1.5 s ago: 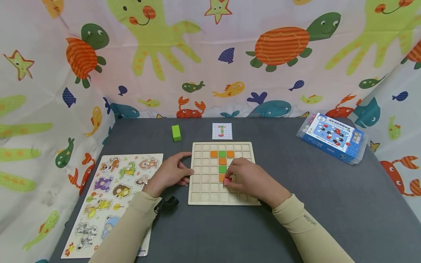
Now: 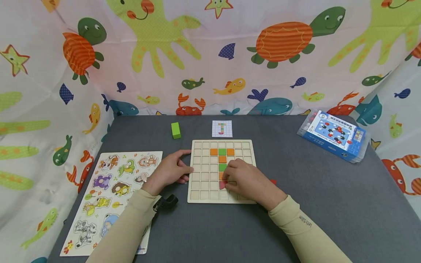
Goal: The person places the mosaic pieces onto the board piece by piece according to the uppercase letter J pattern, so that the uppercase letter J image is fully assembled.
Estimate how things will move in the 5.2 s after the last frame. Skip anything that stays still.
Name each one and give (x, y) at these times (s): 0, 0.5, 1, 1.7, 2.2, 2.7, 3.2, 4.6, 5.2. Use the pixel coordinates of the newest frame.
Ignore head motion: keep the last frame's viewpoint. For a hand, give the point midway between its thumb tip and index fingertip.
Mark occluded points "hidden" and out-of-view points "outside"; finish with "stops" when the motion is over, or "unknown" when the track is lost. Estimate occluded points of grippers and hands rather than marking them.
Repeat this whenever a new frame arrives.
red quarter-circle mosaic piece: (273, 182) (273, 182) (273, 182) (272, 183) (273, 183) (267, 183) (260, 178) (215, 185) (214, 185)
right hand: (226, 183) (226, 183) (233, 178) (272, 186) (278, 188) (268, 185) (261, 181) (217, 185) (217, 185)

